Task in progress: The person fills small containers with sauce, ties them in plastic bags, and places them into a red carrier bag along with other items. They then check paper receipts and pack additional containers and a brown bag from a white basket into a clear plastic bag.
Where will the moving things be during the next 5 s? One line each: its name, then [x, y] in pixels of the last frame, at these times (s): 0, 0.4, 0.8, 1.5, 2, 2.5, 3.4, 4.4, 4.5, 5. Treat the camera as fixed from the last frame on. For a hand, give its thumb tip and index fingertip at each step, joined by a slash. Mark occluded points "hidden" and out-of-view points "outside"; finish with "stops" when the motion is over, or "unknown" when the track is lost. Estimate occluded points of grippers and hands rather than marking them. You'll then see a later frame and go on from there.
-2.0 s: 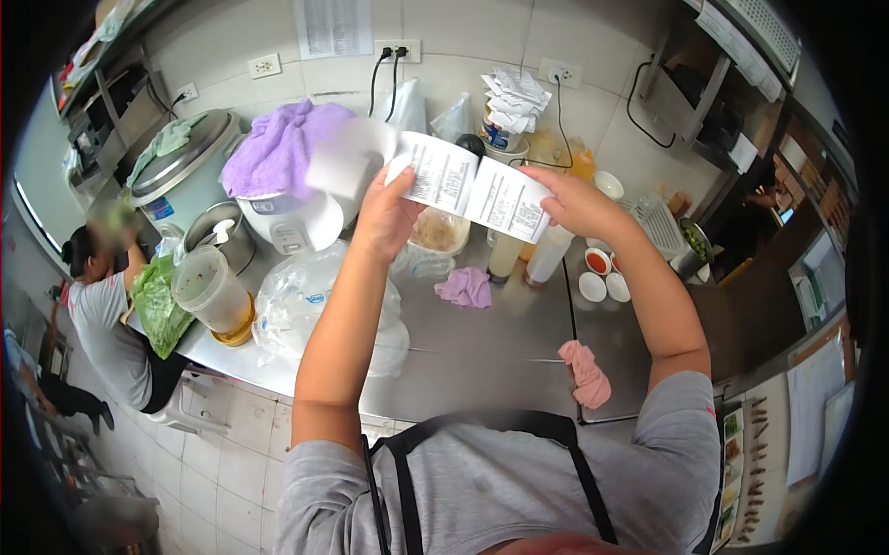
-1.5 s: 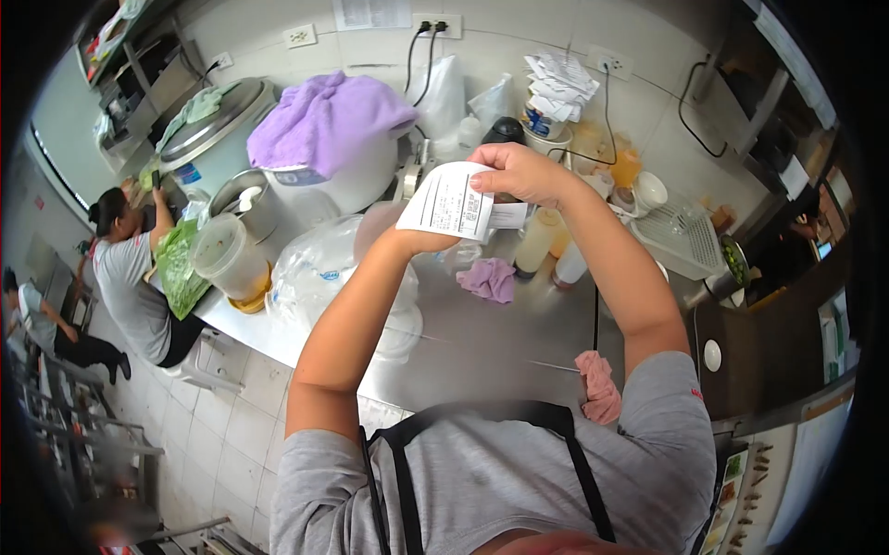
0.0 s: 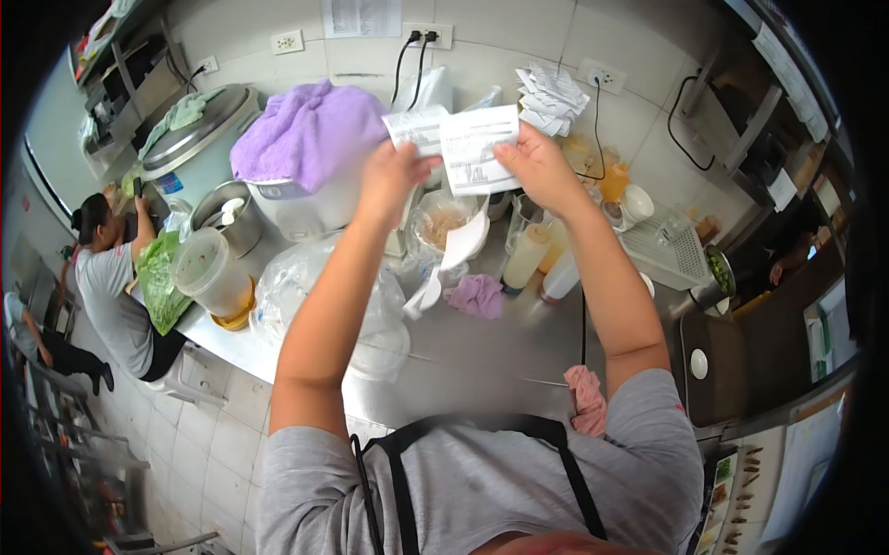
white paper receipt: [479, 150] [526, 93] outside hidden hidden hidden hidden hidden hidden hidden
white paper receipt: hidden hidden [506, 192] [530, 128] [527, 105] [516, 132] hidden hidden hidden hidden
white paper receipt: [415, 132] [515, 147] [566, 107] [618, 58] [564, 29] [557, 12] [371, 24] [98, 511] hidden hidden
white paper receipt: hidden hidden hidden hidden hidden hidden hidden [143, 530] outside hidden
left hand: [409, 140]/[424, 133] [507, 148]/[517, 148] [514, 107]/[523, 100] [542, 41]/[543, 40] [486, 21]/[488, 17] [462, 6]/[476, 12] [335, 59]/[346, 63] [144, 536]/[134, 527] outside unknown
right hand: [497, 147]/[486, 136] [537, 107]/[536, 94] [673, 15]/[675, 10] [737, 46]/[751, 41] [529, 103]/[523, 90] [523, 129]/[514, 103] outside [98, 493]/[94, 490] unknown

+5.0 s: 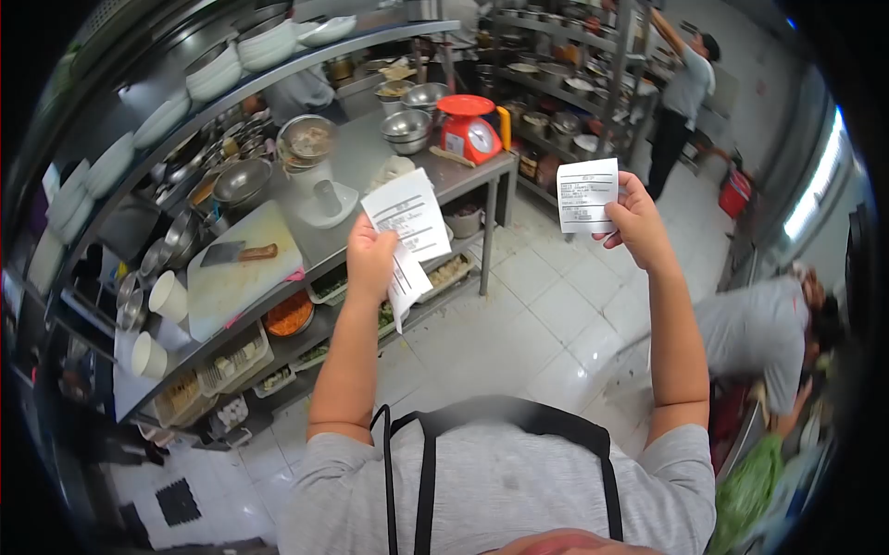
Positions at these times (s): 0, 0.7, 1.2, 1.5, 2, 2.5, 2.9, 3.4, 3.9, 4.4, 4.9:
white paper receipt: [588, 196] outside hidden hidden hidden hidden hidden outside hidden hidden hidden
white paper receipt: [408, 216] [277, 115] [276, 69] [296, 65] [400, 47] [470, 42] [471, 58] [513, 120] [622, 151] [703, 145] hidden
white paper receipt: [407, 284] [289, 153] [284, 102] [303, 96] [402, 78] [452, 74] outside outside hidden hidden hidden
left hand: [396, 231]/[399, 206] [270, 123]/[268, 116] [267, 75]/[271, 73] [284, 70]/[290, 68] [390, 68]/[398, 70] [438, 68]/[443, 74] outside outside outside [586, 55]/[576, 52] [627, 51]/[619, 38]
right hand: [609, 206]/[601, 182] outside outside [311, 50]/[312, 47] [405, 47]/[401, 49] [476, 43]/[471, 43] [477, 61]/[473, 58] [517, 121]/[514, 119] [625, 154]/[623, 152] [704, 146]/[699, 144] [715, 112]/[713, 116]

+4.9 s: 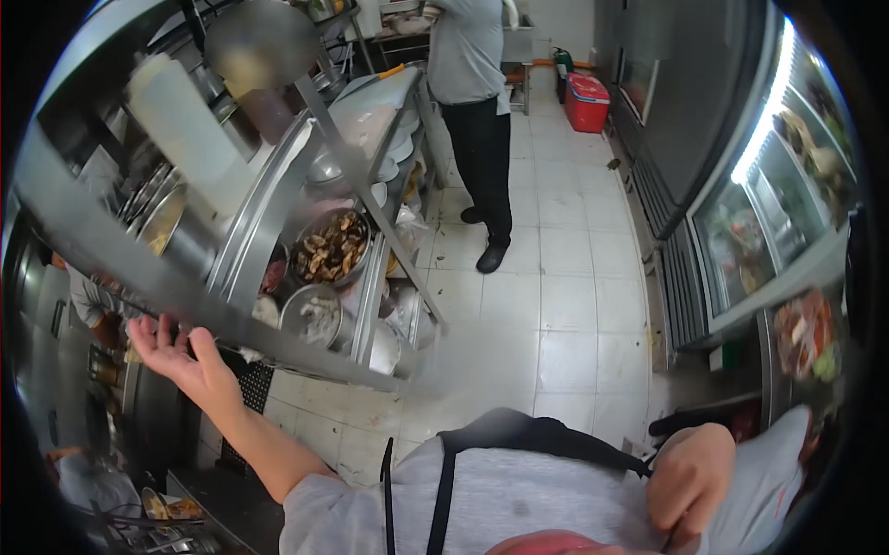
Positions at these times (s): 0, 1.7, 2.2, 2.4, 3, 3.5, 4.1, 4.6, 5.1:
white paper receipt: hidden outside outside [221, 3] hidden hidden hidden hidden hidden
left hand: [193, 332]/[139, 323] [241, 280]/[233, 303] [359, 346]/[364, 380] [392, 349]/[397, 374] [520, 378]/[518, 390] [673, 248]/[643, 275] outside unknown
right hand: [689, 523]/[674, 532] outside outside outside [371, 53]/[358, 61] [516, 207]/[528, 221] outside outside outside

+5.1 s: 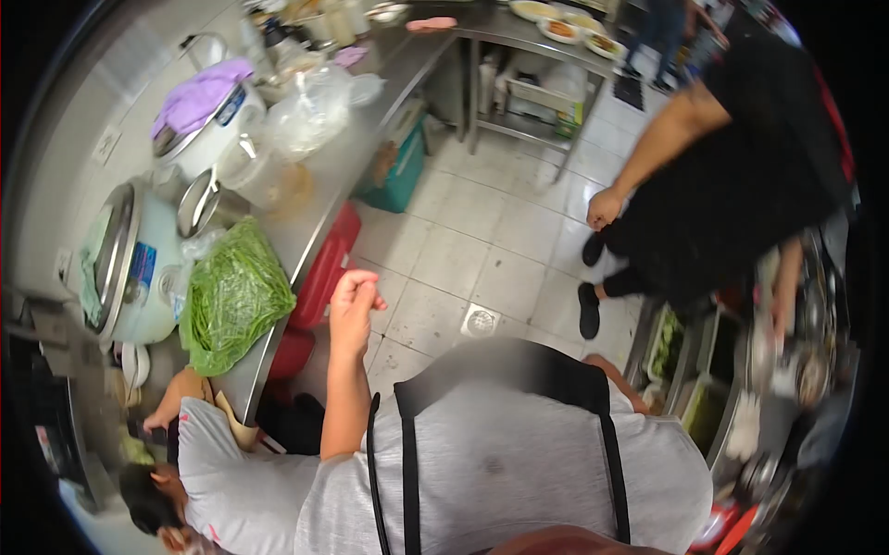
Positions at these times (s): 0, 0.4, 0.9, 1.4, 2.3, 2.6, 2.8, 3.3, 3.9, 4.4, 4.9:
large clear plastic bag of containers: [308, 111] [308, 111] [308, 111] [319, 96] [319, 94] [323, 108] [314, 121] [312, 127] [322, 109] [327, 97] [323, 95]
white plastic basket with supplies: hidden hidden hidden hidden hidden hidden hidden hidden [464, 113] [500, 66] [439, 34]
left hand: [371, 281]/[374, 277] [348, 162]/[336, 156] [323, 104]/[282, 100] [310, 111]/[300, 108] [302, 102]/[300, 105] [306, 121]/[280, 126] [313, 130]/[287, 141] [308, 139]/[280, 148] [301, 113]/[277, 114] [310, 100]/[290, 98] [309, 93]/[306, 95]
right hand: [582, 371]/[581, 367] [508, 167]/[510, 168] [509, 132]/[517, 136] [447, 101]/[452, 103] [344, 78]/[344, 80] [443, 54]/[441, 57] [418, 102]/[416, 110] [408, 113]/[409, 114] [495, 136]/[497, 140] [557, 107]/[557, 109] [500, 55]/[497, 56]

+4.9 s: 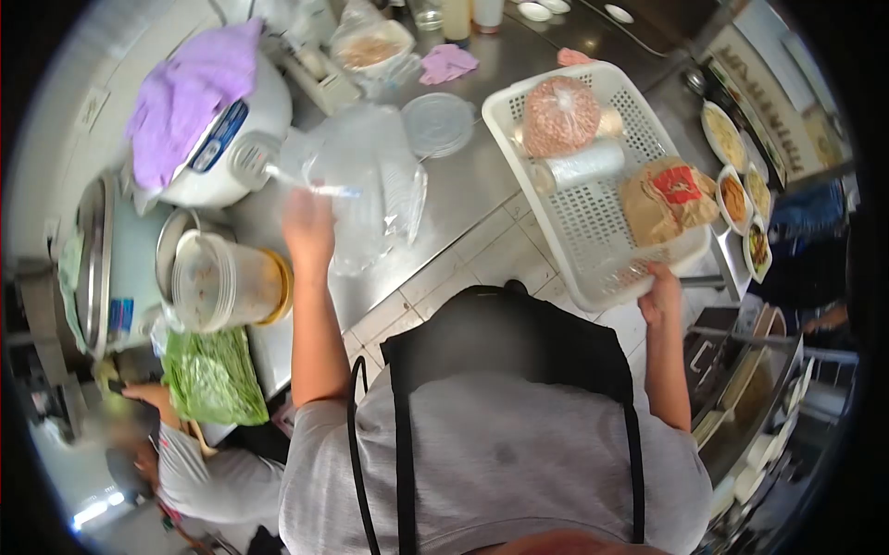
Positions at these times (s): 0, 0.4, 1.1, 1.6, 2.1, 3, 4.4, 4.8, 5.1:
large clear plastic bag of containers: [354, 187] [343, 190] [334, 185] [340, 180] [351, 176] [340, 187] [342, 179] stops
white plastic basket with supplies: [597, 183] [515, 136] stops
left hand: [323, 197]/[321, 191] [314, 237]/[303, 227] [335, 253]/[335, 247] [358, 262]/[354, 245] [354, 251]/[350, 237] [355, 254]/[347, 242] [357, 253]/[348, 240] [356, 250]/[348, 240] [342, 247]/[331, 239]
right hand: [648, 264]/[645, 247] [597, 244]/[596, 251] [372, 225]/[359, 185] [393, 199]/[398, 169] [507, 152]/[430, 129] [365, 170]/[346, 149] [364, 165]/[361, 144] [369, 161]/[355, 140] [486, 146]/[440, 117]

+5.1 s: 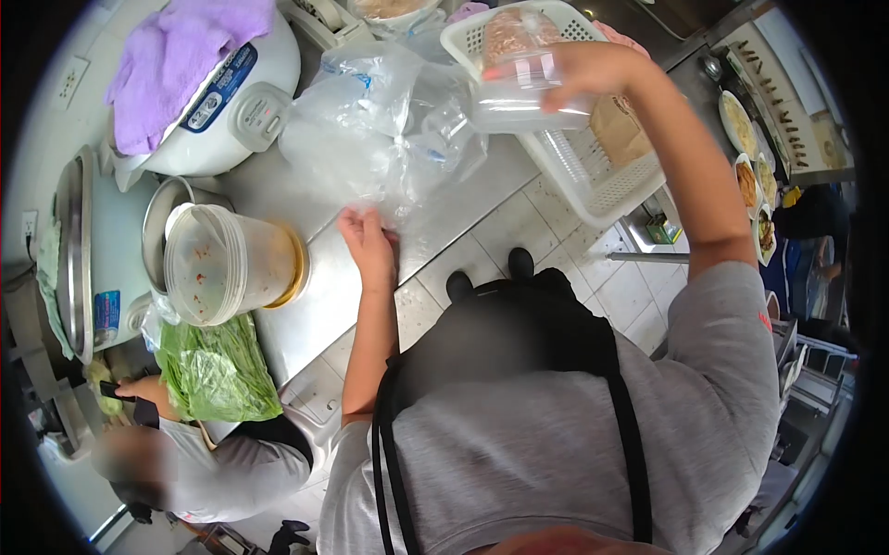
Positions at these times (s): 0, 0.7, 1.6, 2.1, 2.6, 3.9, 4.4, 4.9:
large clear plastic bag of containers: [379, 135] [375, 117] [403, 124] [371, 128] [357, 120] [354, 99] [362, 96] [374, 114]
stack of clear plastic cups: [528, 105] [592, 138] [592, 138] [592, 138] [592, 138] [592, 138] [592, 138] hidden
sleeve of clear plastic cups: hidden hidden hidden hidden hidden [475, 118] [559, 93] [548, 93]
left hand: [371, 214]/[356, 205] [442, 148]/[423, 116] [564, 154]/[553, 104] [405, 207]/[347, 194] [426, 188]/[379, 150] [366, 147]/[325, 126] [382, 141]/[343, 119] [431, 163]/[395, 132]
right hand: [562, 109]/[503, 73] [466, 138]/[448, 115] [657, 141]/[654, 115] [391, 164]/[383, 150] [373, 148]/[384, 130] [438, 78]/[420, 60] [590, 58]/[607, 59] [551, 55]/[559, 41]

